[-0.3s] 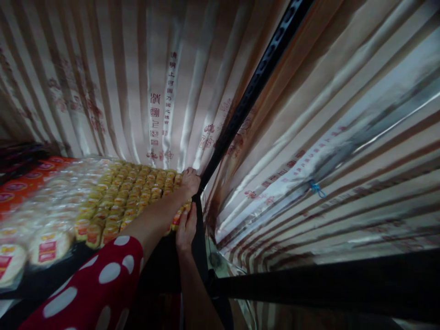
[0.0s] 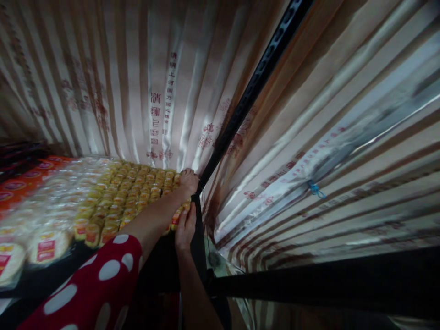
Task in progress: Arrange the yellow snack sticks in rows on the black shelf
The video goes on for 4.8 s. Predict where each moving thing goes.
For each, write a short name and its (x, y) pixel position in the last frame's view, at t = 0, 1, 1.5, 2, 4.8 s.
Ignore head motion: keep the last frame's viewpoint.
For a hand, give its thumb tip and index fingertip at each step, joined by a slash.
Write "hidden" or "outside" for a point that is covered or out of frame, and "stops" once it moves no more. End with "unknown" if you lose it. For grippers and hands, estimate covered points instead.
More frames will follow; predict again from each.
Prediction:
left hand: (194, 181)/(196, 183) (149, 275)/(159, 278) (148, 262)/(157, 265) stops
right hand: (186, 212)/(192, 203) (200, 208)/(198, 203) unknown

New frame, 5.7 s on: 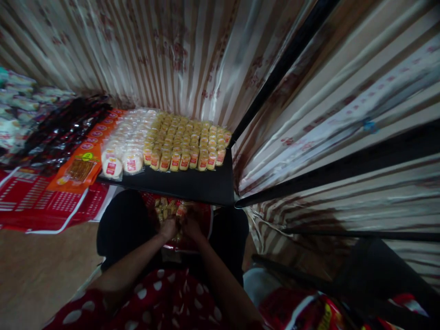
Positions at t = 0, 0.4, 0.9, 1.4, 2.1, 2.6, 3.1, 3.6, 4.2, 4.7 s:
yellow snack stick with red label: hidden hidden hidden hidden (185, 212) (190, 209) (198, 200) (203, 188) (212, 170) (226, 142)
left hand: (176, 227)/(180, 223) (182, 227)/(187, 224) (188, 218)/(189, 217) (177, 223)/(182, 221) (177, 208)/(178, 203) (181, 204)/(183, 203) (195, 205)/(196, 205) (203, 192)/(202, 188) (212, 166)/(208, 165) (224, 140)/(223, 134)

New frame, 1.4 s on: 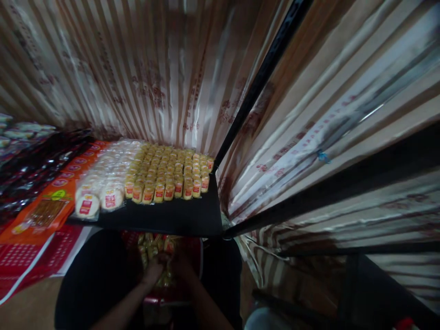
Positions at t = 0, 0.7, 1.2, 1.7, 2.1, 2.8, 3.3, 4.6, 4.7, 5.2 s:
yellow snack stick with red label: hidden (170, 248) (173, 244) (181, 233) (184, 220) (192, 200) (205, 171) hidden hidden hidden
left hand: (162, 263)/(168, 259) (160, 246)/(162, 238) (164, 241)/(166, 240) (178, 242)/(181, 241) (187, 225)/(186, 219) (194, 196)/(191, 195) (204, 168)/(204, 162) (216, 160)/(219, 161) (214, 161)/(218, 162) (213, 162)/(214, 162)
right hand: (170, 259)/(166, 258) (180, 253)/(180, 247) (186, 238)/(182, 235) (189, 228)/(186, 223) (191, 216)/(190, 212) (206, 194)/(204, 189) (205, 189)/(207, 182) (201, 189)/(206, 182) stops

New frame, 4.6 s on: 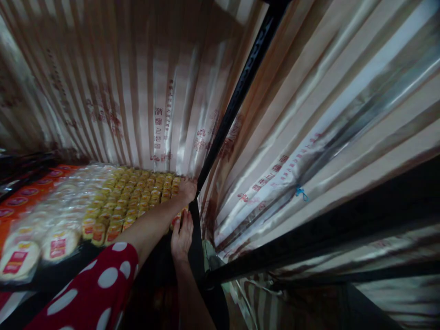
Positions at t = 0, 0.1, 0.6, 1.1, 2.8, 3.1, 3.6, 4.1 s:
yellow snack stick with red label: hidden hidden hidden hidden (127, 328) (139, 305) (149, 284) (163, 228)
left hand: (196, 185)/(200, 185) (194, 186)/(198, 187) (193, 187)/(194, 186) (180, 254)/(189, 251) (128, 315)/(127, 316) (137, 297)/(139, 297) (147, 290)/(147, 277) (160, 232)/(157, 225)

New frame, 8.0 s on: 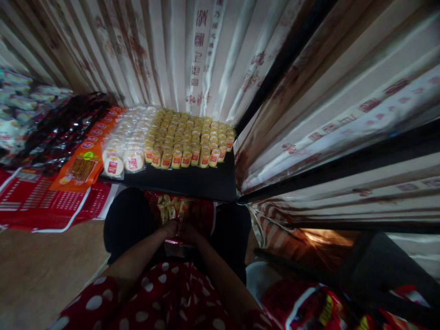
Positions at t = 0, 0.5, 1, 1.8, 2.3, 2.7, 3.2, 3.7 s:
yellow snack stick with red label: hidden hidden (185, 209) (230, 156) (238, 142) (235, 144) hidden hidden
left hand: (179, 231)/(180, 228) (175, 227)/(181, 222) (188, 207)/(186, 206) (231, 153)/(232, 147) (243, 138)/(241, 133) (237, 143)/(236, 142) (238, 139)/(239, 138) (237, 146)/(241, 145)
right hand: (178, 233)/(175, 233) (181, 226)/(178, 228) (190, 217)/(188, 207) (222, 177)/(228, 166) (229, 165)/(236, 154) (231, 158)/(234, 152) (228, 155)/(229, 151) (225, 157)/(225, 151)

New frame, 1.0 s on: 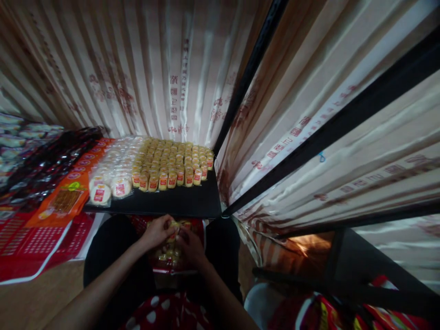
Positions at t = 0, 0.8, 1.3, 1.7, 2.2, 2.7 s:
yellow snack stick with red label: (173, 230) (210, 174) (215, 162) (214, 163) hidden hidden
left hand: (175, 226)/(174, 226) (210, 171)/(210, 166) (218, 158)/(217, 154) (215, 162)/(214, 161) (215, 159)/(216, 158) (214, 165)/(217, 164)
right hand: (178, 237)/(176, 227) (204, 193)/(209, 182) (210, 182)/(215, 171) (211, 176)/(214, 170) (208, 173)/(210, 169) (206, 175)/(207, 170)

